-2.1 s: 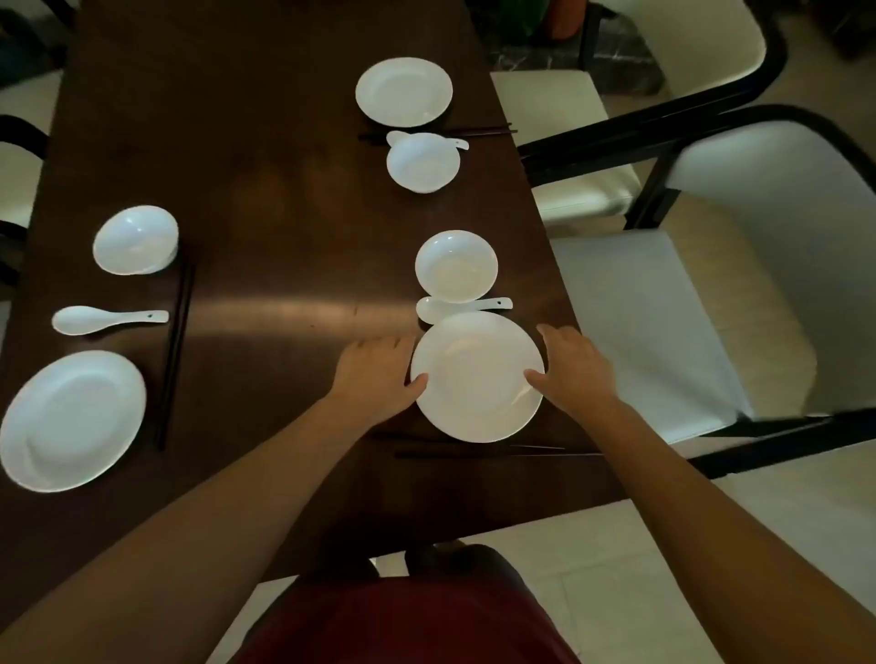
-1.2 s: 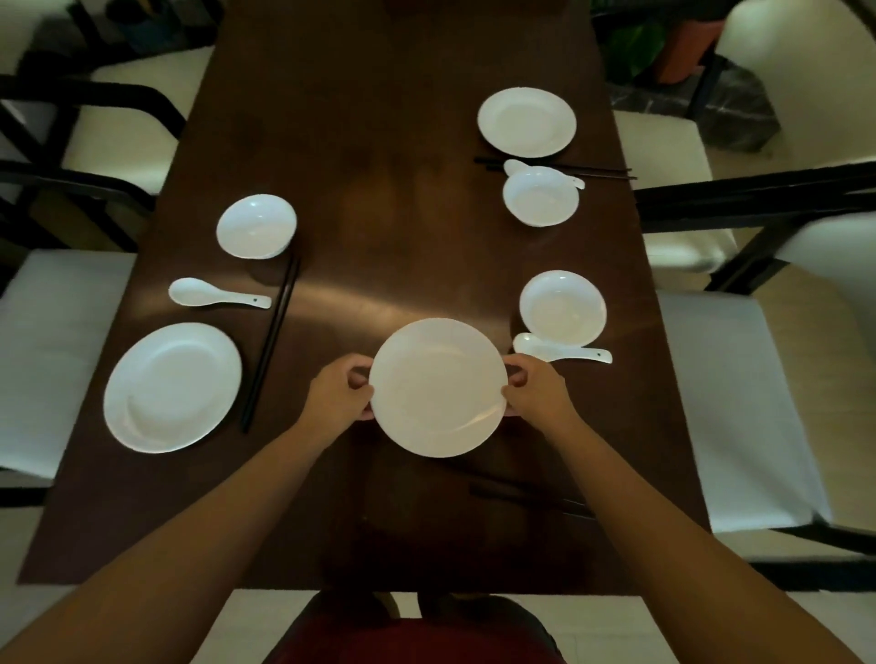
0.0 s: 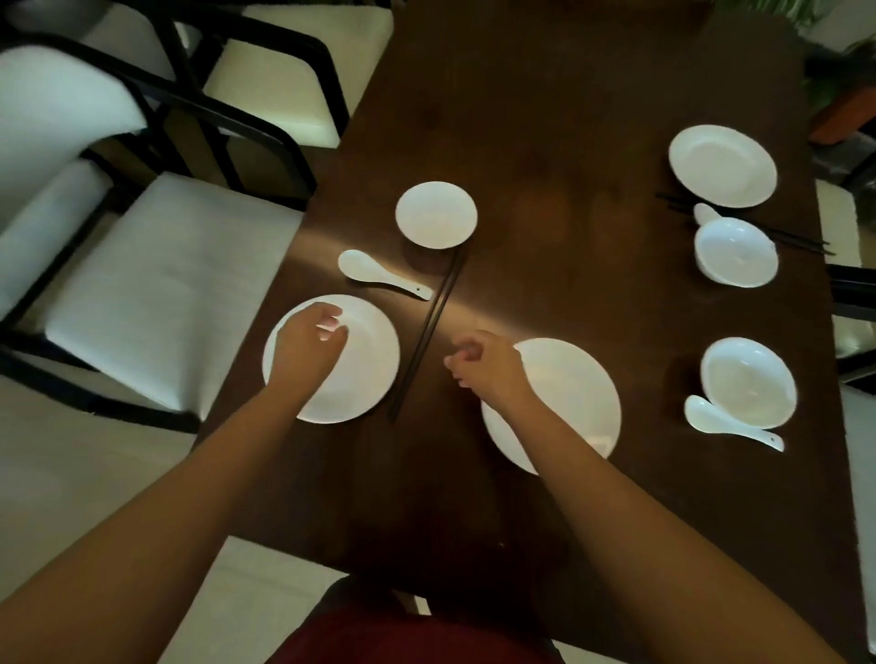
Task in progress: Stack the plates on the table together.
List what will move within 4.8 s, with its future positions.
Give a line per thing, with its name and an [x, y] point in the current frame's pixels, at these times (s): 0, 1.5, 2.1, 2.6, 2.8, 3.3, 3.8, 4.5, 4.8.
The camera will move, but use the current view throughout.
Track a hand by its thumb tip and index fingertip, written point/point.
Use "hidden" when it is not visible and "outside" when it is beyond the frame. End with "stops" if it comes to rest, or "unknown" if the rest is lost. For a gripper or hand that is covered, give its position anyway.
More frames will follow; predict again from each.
white plate: [333, 359] [548, 387] [547, 408] [550, 410] [560, 376] [588, 276] [597, 267] [598, 267] [606, 262]
left hand: [337, 330]/[331, 316] [485, 356]/[493, 344] [484, 386]/[486, 365] [490, 405]/[493, 400] [501, 367]/[509, 362] [536, 278]/[535, 265] [543, 273]/[537, 260] [542, 274]/[542, 258] [551, 265]/[550, 253]
right hand: [442, 358]/[447, 343] [608, 404]/[614, 388] [610, 417]/[613, 403] [608, 423]/[614, 413] [617, 387]/[617, 381] [637, 289]/[635, 288] [780, 186]/[804, 153] [758, 192]/[770, 184] [784, 166]/[792, 153]

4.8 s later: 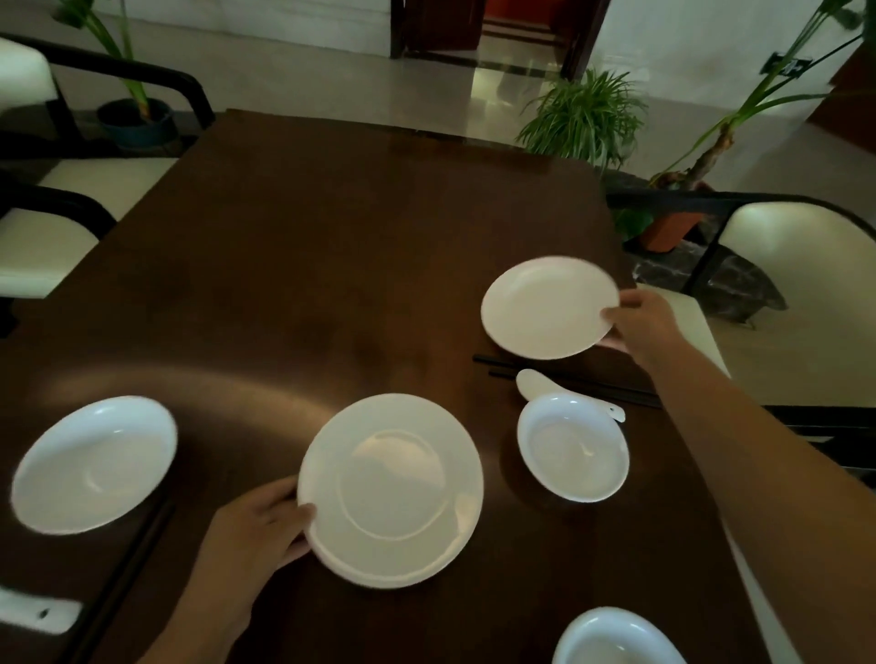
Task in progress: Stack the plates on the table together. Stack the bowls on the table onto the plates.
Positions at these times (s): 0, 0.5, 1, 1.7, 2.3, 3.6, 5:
white plate: [390, 490] [392, 510] [392, 510] hidden hidden hidden hidden
white plate: [550, 307] [418, 409] [400, 459] [368, 527] outside outside outside
small white bowl: [94, 464] [94, 464] [94, 464] [94, 464] [94, 464] [127, 464] outside
small white bowl: [619, 642] [619, 642] [619, 642] [619, 642] [619, 642] [619, 642] outside
left hand: [316, 499]/[319, 474] [298, 458]/[314, 475] [321, 503]/[317, 476] [272, 544]/[278, 514] outside [90, 477]/[103, 420] outside
right hand: [603, 313]/[608, 297] [477, 374]/[462, 351] [440, 399]/[430, 383] [429, 476]/[416, 451] [385, 663]/[385, 606] [210, 456]/[212, 423] outside

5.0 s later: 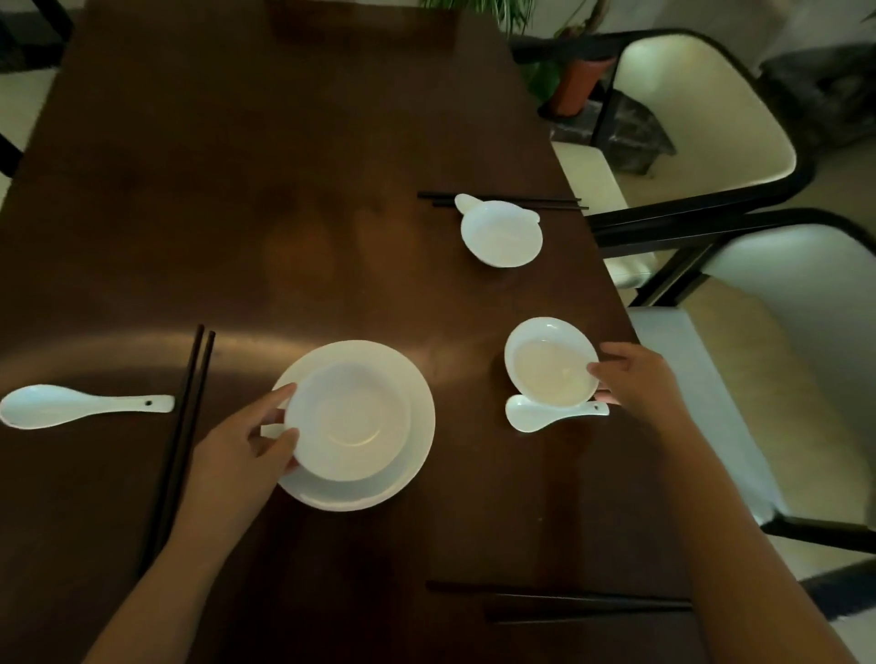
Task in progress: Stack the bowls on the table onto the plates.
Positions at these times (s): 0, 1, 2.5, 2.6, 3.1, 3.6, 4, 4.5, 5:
small white bowl: [552, 361] [350, 406] [356, 413] [356, 413] [356, 413] hidden hidden hidden hidden
small white bowl: [501, 234] [501, 234] [489, 246] [485, 253] [382, 324] [359, 410] [342, 418] stops
left hand: [292, 430]/[292, 385] [288, 410]/[294, 394] [311, 424]/[299, 393] [310, 425]/[300, 393] [272, 390]/[296, 395] [305, 425]/[301, 391] [291, 427]/[280, 390] [178, 421]/[180, 401] [69, 422]/[93, 421]
right hand: [589, 370]/[597, 350] [390, 377]/[380, 355] [519, 241]/[509, 208] [515, 246]/[504, 217] [418, 305]/[385, 270] [388, 373]/[372, 341] [383, 377]/[365, 351] [316, 347]/[320, 314] [131, 402]/[140, 394]

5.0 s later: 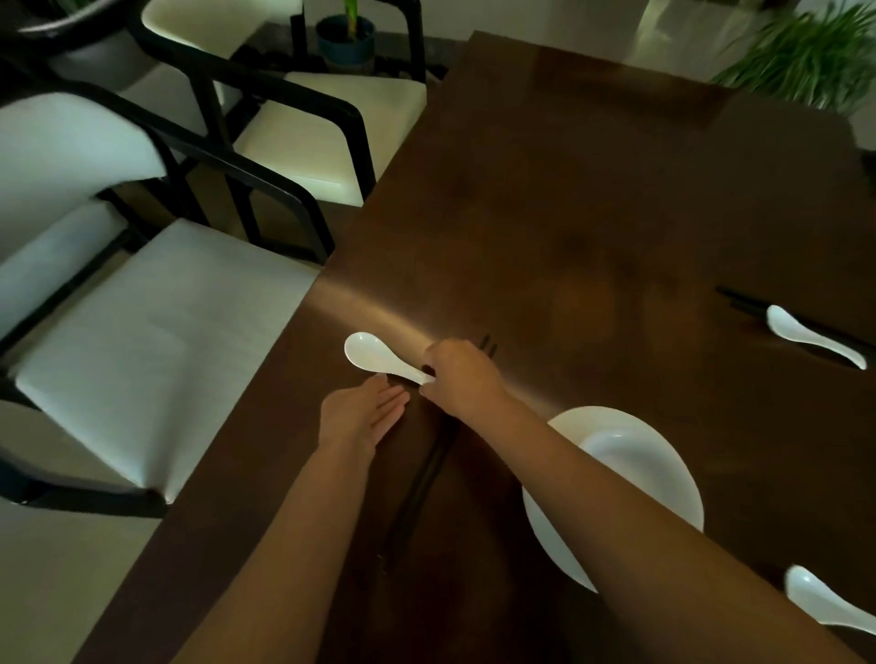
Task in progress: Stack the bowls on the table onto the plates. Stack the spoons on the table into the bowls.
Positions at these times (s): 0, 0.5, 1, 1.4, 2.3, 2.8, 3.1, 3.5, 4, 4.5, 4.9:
white ceramic spoon: [391, 361] [416, 329] [712, 439] [800, 569] [809, 556] [779, 521] [767, 491] [775, 474] [806, 485] [820, 507] [649, 489]
white ceramic spoon: [832, 605] [832, 605] [832, 605] [831, 607] [812, 554] [778, 520] [765, 491] [774, 474] [806, 485] [820, 507] [649, 489]
white ceramic spoon: [812, 337] [812, 337] [812, 337] [812, 337] [812, 337] [812, 337] [808, 335] [822, 356] [842, 476] [814, 506] [646, 488]
left hand: [389, 377]/[394, 381] [428, 343]/[431, 337] [730, 463]/[743, 457] [804, 585]/[818, 585] [814, 579]/[830, 587] [779, 523]/[788, 518] [768, 495]/[777, 491] [779, 477]/[776, 470] [807, 479]/[818, 479] [799, 503]/[815, 512] [607, 491]/[621, 482]
right hand: [428, 380]/[432, 375] [444, 356]/[441, 356] outside [868, 626]/[850, 604] [821, 607]/[814, 576] outside [844, 353]/[845, 328] [829, 375]/[826, 373] [841, 494]/[860, 505] [854, 439]/[854, 416] [696, 459]/[695, 455]

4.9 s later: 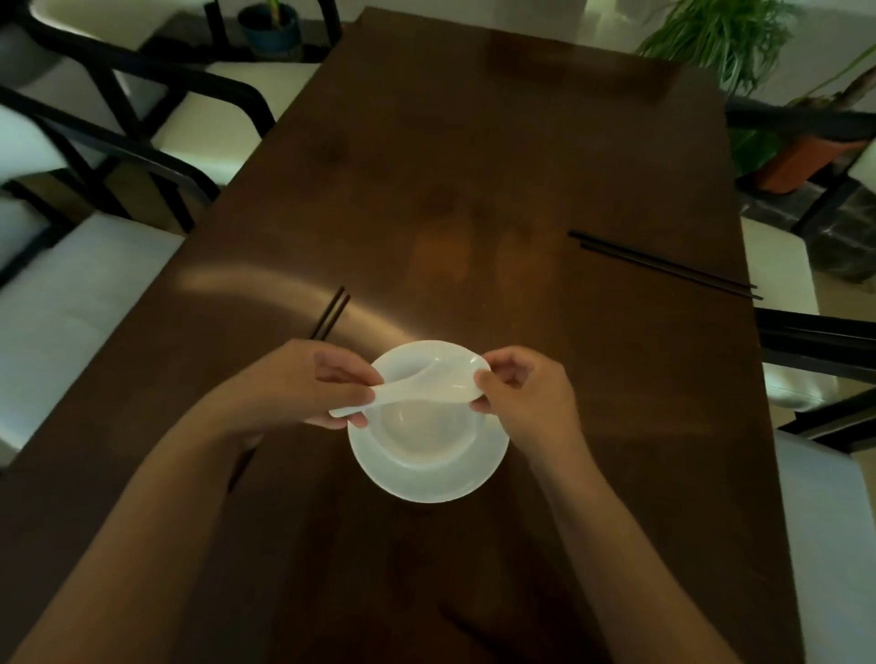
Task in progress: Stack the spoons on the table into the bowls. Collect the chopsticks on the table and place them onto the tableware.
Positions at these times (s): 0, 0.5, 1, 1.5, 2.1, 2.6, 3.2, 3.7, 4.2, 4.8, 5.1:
white ceramic spoon: [415, 390] [385, 395] [392, 392] stops
white ceramic spoon: [415, 390] [385, 395] [392, 392] stops
white ceramic spoon: [415, 390] [385, 395] [392, 392] stops
pair of black chopsticks: hidden hidden hidden [281, 391] [293, 392] [268, 273] [537, 428] [523, 446] [514, 472] [632, 505] [629, 464]
pair of black chopsticks: [472, 630] [472, 630] [472, 630] [472, 630] [472, 630] [472, 630] outside outside outside [678, 539] [668, 495]
left hand: [375, 394]/[390, 386] [351, 376]/[348, 352] [285, 360]/[292, 354] [276, 411]/[266, 395] [268, 400]/[268, 395] [262, 330]/[277, 318] [522, 481]/[551, 476] [515, 485]/[537, 478] [511, 496]/[527, 497] [637, 525]/[651, 556] [627, 503]/[651, 527]
right hand: [477, 367]/[472, 362] [447, 399]/[457, 394] [455, 389]/[465, 377] [342, 322]/[315, 306] [343, 333]/[340, 333] [353, 164]/[337, 53] outside outside/[583, 659] outside/[590, 637] [672, 527]/[638, 513] [751, 410]/[728, 382]

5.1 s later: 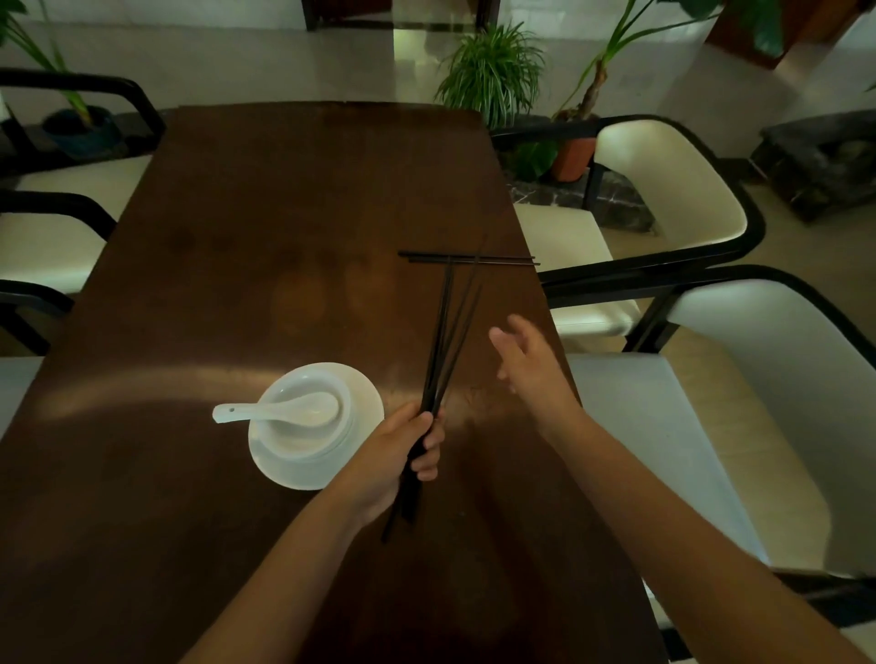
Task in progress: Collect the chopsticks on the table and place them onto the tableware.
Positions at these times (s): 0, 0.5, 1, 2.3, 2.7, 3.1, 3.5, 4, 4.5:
pair of black chopsticks: [430, 390] [469, 360] [479, 314] [387, 308] [386, 308] [371, 317] [423, 324] [397, 343] [387, 386]
pair of black chopsticks: [438, 394] [474, 358] [481, 308] [388, 295] [386, 295] [373, 306] [423, 312] [392, 333] [375, 377]
pair of black chopsticks: [468, 259] [468, 259] [468, 259] [466, 270] [468, 289] [485, 304] [435, 329] [405, 349] [391, 390]
left hand: [434, 414]/[450, 422] [407, 408]/[458, 426] [409, 380]/[426, 367] [396, 320]/[408, 317] [395, 317]/[407, 313] [382, 326]/[393, 324] [426, 328]/[441, 330] [400, 356]/[412, 356] [390, 402]/[407, 399]
right hand: [480, 333]/[478, 322] [483, 267]/[475, 292] [485, 266]/[467, 295] [475, 271]/[471, 261] [472, 285]/[471, 281] [500, 298]/[490, 291] [443, 306]/[446, 310] [419, 274]/[407, 291] [377, 328]/[373, 342]

